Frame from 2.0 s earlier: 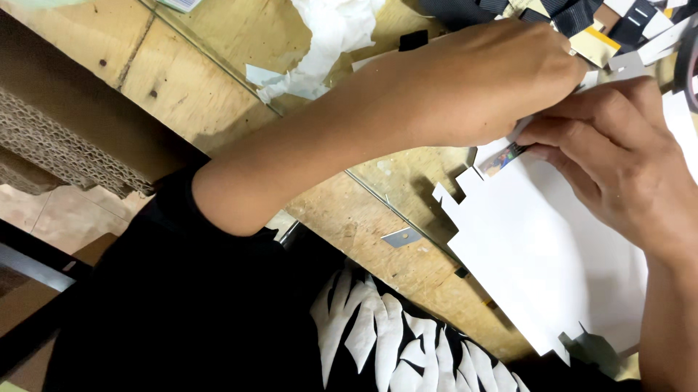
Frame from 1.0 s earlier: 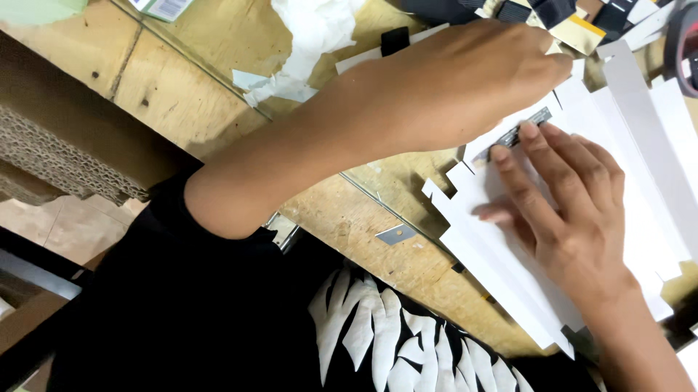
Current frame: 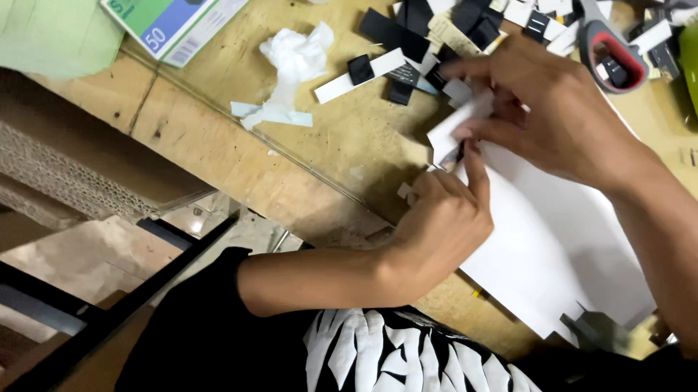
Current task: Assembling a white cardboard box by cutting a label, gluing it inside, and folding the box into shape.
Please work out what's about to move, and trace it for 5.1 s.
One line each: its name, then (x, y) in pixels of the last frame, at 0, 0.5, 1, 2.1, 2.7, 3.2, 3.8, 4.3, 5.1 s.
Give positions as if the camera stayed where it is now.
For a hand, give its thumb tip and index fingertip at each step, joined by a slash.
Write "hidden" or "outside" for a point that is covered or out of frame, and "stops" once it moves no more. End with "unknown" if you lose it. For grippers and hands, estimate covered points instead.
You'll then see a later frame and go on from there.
white and black cardboard box blank: (551, 212) (542, 225) (548, 237) (554, 224) stops
small dark printed label strip: (453, 156) hidden hidden (478, 136) (489, 130) (489, 130) (481, 137) (490, 141) (495, 139)
translucent glue bottle with orange label: hidden hidden hidden (294, 58) (320, 29) (611, 156) (632, 184) (600, 211) (592, 205)
left hand: (447, 190)/(468, 147) (457, 200)/(466, 168) (456, 202)/(454, 188) (449, 177)/(469, 147) (430, 198)/(446, 214) (460, 140)/(469, 151) (479, 143)/(527, 112) (508, 137)/(523, 117) (517, 138)/(525, 118)
right hand: (463, 132)/(455, 88) (473, 117)/(468, 121) (505, 120)/(489, 127) unknown

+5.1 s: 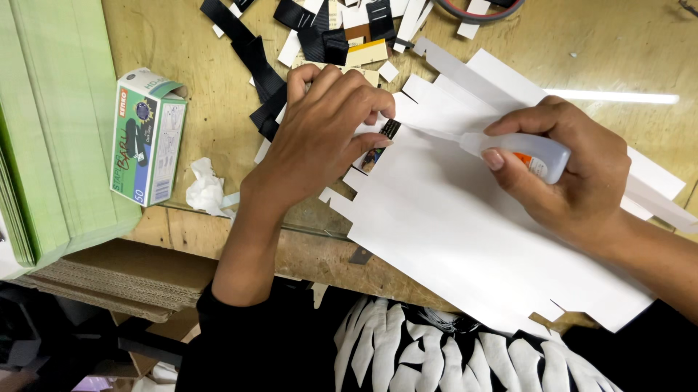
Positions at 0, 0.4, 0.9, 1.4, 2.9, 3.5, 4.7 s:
small dark printed label strip: (380, 145) (380, 145) (381, 143) (385, 139) (372, 144) (374, 146) (359, 168)
translucent glue bottle with orange label: (521, 156) (521, 156) (523, 154) (564, 138) (501, 176) (496, 173) (511, 137)
left hand: (397, 134)/(384, 118) (399, 135)/(384, 117) (399, 138)/(387, 114) (392, 132)/(386, 120) (371, 170)/(372, 142) (369, 177)/(374, 142) (307, 213)/(314, 162)
right hand: (491, 151)/(503, 132) (491, 151)/(501, 131) (491, 151)/(502, 130) (535, 125)/(553, 107) (468, 180)/(481, 156) (467, 177)/(478, 153) (511, 164)/(507, 105)

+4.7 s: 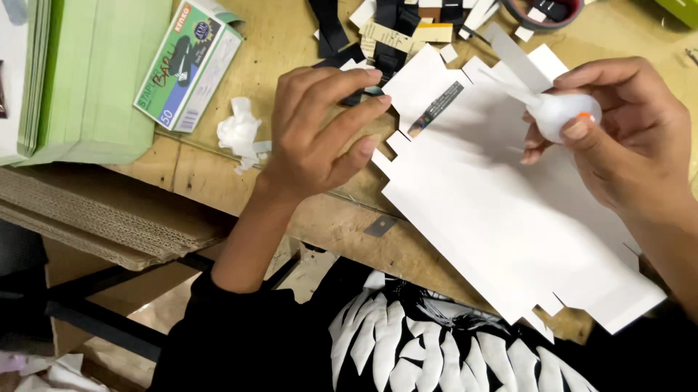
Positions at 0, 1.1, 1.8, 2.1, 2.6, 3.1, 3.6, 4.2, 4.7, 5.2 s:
white and black cardboard box blank: (523, 191) (514, 181) (474, 186) (506, 170) (529, 130) (560, 176) (548, 181) (544, 201) (539, 205) (523, 204)
small dark printed label strip: (435, 109) (413, 96) (475, 102) (634, 92) outside outside (668, 66) (671, 82) (668, 88) (649, 86)
translucent glue bottle with orange label: (564, 114) (254, 25) stops
left hand: (376, 142)/(385, 103) (393, 218)/(399, 153) (432, 193)/(451, 136) (445, 173)/(448, 112) (529, 142)/(555, 114) (646, 196)/(627, 81) (606, 131)/(636, 25) (637, 161)/outside (626, 162)/outside (592, 152)/(676, 99)
right hand: (570, 130)/(567, 85) (418, 98)/(400, 38) (563, 133)/(600, 94) (679, 168)/outside outside (673, 157)/outside (662, 157)/outside (648, 169)/(688, 97) (643, 176)/outside (624, 177)/outside

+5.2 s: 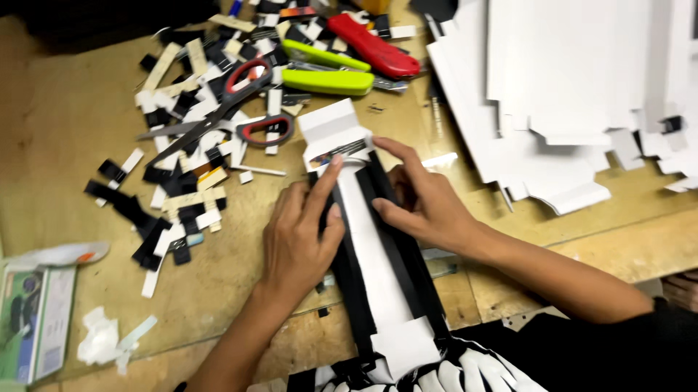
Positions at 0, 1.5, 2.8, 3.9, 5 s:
white and black cardboard box blank: (373, 242) (384, 259) (374, 279) (378, 290) (385, 294)
small dark printed label strip: (338, 152) (357, 166) hidden hidden hidden
left hand: (335, 207)/(341, 160) (352, 219)/(347, 186) (349, 218)/(342, 202) (327, 219)/(339, 215) (332, 216)/(349, 222)
right hand: (378, 204)/(380, 139) (388, 174)/(377, 160) (376, 208)/(370, 193) (382, 199)/(379, 204) (399, 199)/(393, 210)

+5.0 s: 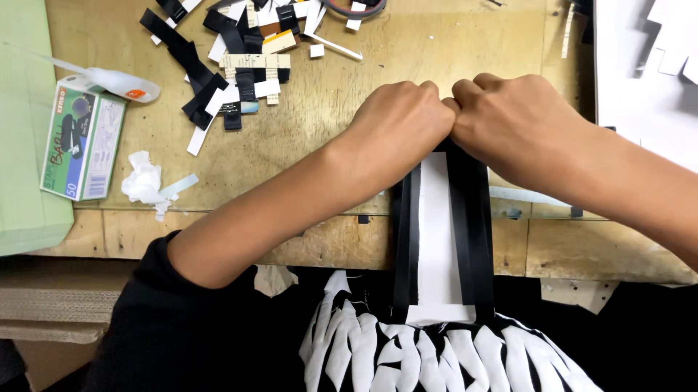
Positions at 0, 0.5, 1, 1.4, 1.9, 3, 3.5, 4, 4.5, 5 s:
white and black cardboard box blank: (440, 218) (446, 210) (462, 144) (458, 145) (458, 149) (481, 88) (483, 104) (481, 105) (479, 104) (475, 104)
left hand: (407, 119)/(424, 131) (392, 113)/(397, 128) (354, 111)/(352, 50) (353, 98)/(353, 55) (366, 105)/(379, 79) (389, 183)/(362, 142) (389, 166)/(386, 135) (390, 169)/(378, 139) (394, 170)/(390, 129) (396, 168)/(368, 147)
right hand: (492, 117)/(480, 129) (473, 107)/(464, 115) (462, 101)/(446, 73) (463, 100)/(433, 78) (451, 94)/(443, 89) (408, 171)/(440, 134) (421, 172)/(443, 137) (411, 179)/(395, 147) (403, 173)/(397, 157) (399, 168)/(395, 150)

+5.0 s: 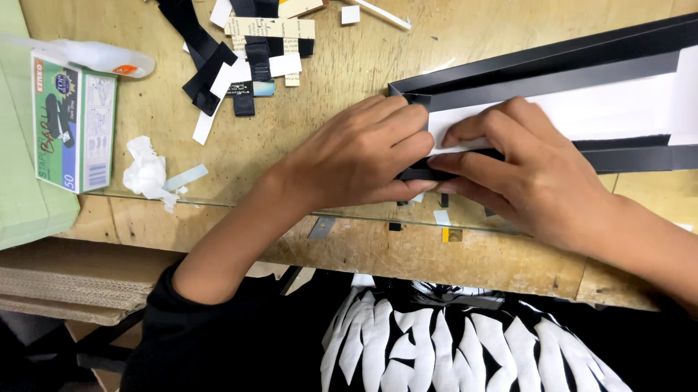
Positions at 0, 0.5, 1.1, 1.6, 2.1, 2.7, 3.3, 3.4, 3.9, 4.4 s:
white and black cardboard box blank: (556, 109) (554, 105) (530, 79) (501, 99) (506, 105) (496, 86) (494, 94) (500, 93) (499, 183) (504, 213)
left hand: (435, 176)/(405, 153) (424, 167)/(418, 143) (474, 231)/(505, 151) (499, 263)/(509, 170) (507, 254)/(512, 204) (510, 254)/(496, 202) (516, 251)/(500, 196) (521, 264)/(490, 206) (470, 128)/(420, 43) (469, 112)/(472, 112)
right hand: (441, 180)/(439, 157) (469, 180)/(446, 170) (547, 212)/(521, 199) (522, 251)/(526, 191) (534, 236)/(541, 219) (536, 236)/(530, 219) (541, 238)/(523, 226) (520, 270)/(516, 245) (555, 104)/(585, 28) (537, 115)/(530, 96)

